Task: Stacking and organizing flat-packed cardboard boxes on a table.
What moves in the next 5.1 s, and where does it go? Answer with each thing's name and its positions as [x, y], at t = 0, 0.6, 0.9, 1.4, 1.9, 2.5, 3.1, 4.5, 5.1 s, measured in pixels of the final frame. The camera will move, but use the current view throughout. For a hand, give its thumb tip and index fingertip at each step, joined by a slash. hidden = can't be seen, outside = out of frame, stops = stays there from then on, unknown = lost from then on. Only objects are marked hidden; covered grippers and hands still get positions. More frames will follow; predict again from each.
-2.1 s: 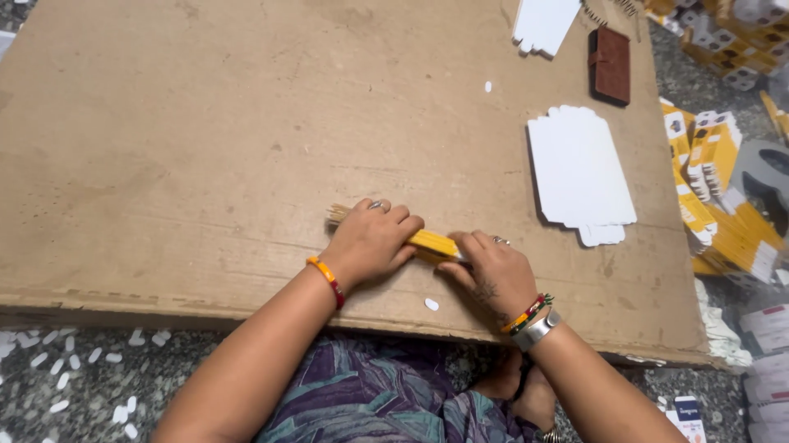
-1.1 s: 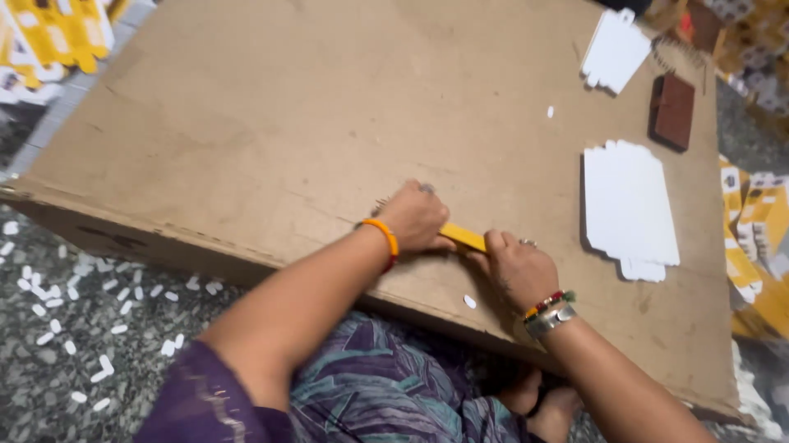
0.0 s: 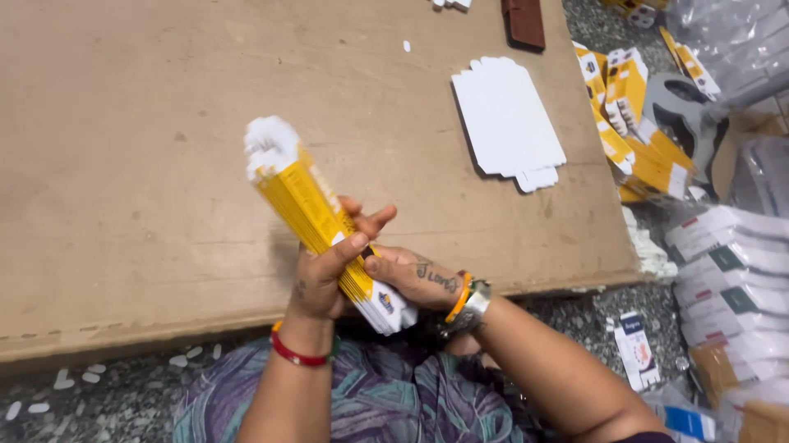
bundle of folded yellow cartons: [325, 228] [324, 212] [326, 219] [304, 210] [282, 207] [325, 237] [293, 219] [332, 222] [349, 229]
white and yellow carton blank: hidden [444, 134] [434, 111] [307, 185] [280, 195] hidden hidden hidden hidden
white and yellow carton blank: hidden hidden [413, 185] [413, 185] [413, 185] [404, 178] [312, 191] hidden hidden
white and yellow carton blank: hidden hidden hidden hidden hidden hidden hidden [429, 132] [369, 192]
left hand: [363, 240]/[353, 203] [336, 205]/[329, 177] [324, 196]/[332, 192] [338, 203]/[333, 176] [308, 192]/[305, 175] [297, 198]/[313, 193] [332, 219]/[327, 193] [329, 207]/[327, 188] [349, 203]/[363, 193]
right hand: [369, 259]/[341, 260] [432, 161]/[448, 133] [458, 125]/[449, 111] [346, 220]/[327, 193] [345, 241]/[329, 215] [416, 210]/[417, 192] [344, 233]/[336, 204] [434, 156]/[428, 148] [421, 210]/[390, 174]

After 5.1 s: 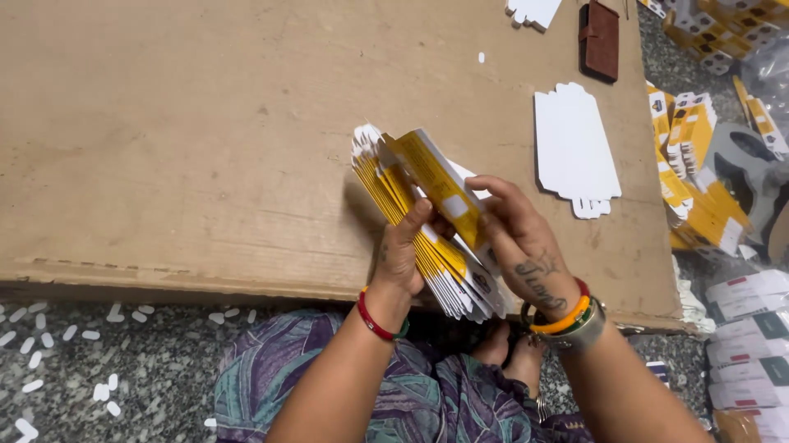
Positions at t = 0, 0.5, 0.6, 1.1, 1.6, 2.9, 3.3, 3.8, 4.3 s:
bundle of folded yellow cartons: [417, 228] [384, 213] [383, 214] [370, 216] [393, 223] [390, 213] [402, 222] [379, 202] [376, 219]
white and yellow carton blank: [444, 197] [418, 201] [416, 201] [382, 215] hidden hidden hidden hidden hidden
white and yellow carton blank: hidden hidden hidden hidden [452, 202] [461, 189] [478, 153] [422, 191] [385, 208]
left hand: [426, 203]/[434, 196] [413, 212]/[411, 172] [403, 212]/[404, 181] [383, 220]/[377, 182] [397, 214]/[393, 188] [400, 208]/[395, 177] [410, 207]/[401, 185] [418, 213]/[405, 178] [387, 206]/[382, 176]
right hand: [490, 223]/[468, 183] [439, 239]/[477, 178] [430, 249]/[449, 194] [470, 225]/[458, 209] [506, 190]/[481, 172] [452, 237]/[465, 195] [509, 165]/[505, 159] [433, 219]/[450, 173] [456, 241]/[442, 237]

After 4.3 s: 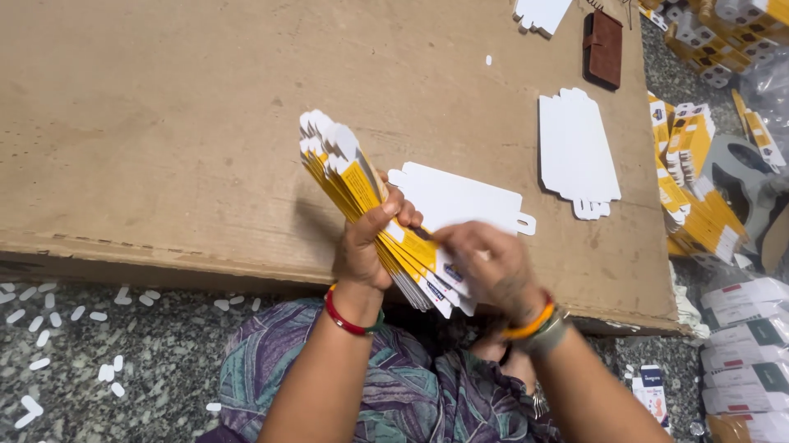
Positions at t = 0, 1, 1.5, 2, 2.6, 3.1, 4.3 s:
bundle of folded yellow cartons: [380, 219] [384, 211] [350, 215] [349, 221] [374, 215] [365, 211] [347, 220]
white and yellow carton blank: [460, 203] [418, 195] hidden hidden hidden hidden hidden
white and yellow carton blank: hidden [327, 216] [327, 216] [415, 151] [424, 202] [391, 185] [363, 212]
left hand: [391, 207]/[387, 178] [416, 216]/[405, 190] [354, 212]/[360, 180] [351, 219]/[345, 175] [399, 218]/[399, 185] [400, 219]/[401, 193] [370, 230]/[363, 183]
right hand: [457, 244]/[443, 240] [424, 218]/[424, 195] [438, 214]/[419, 215] [457, 181]/[439, 163] [432, 224]/[416, 216] [456, 229]/[416, 200] [411, 270]/[409, 246]

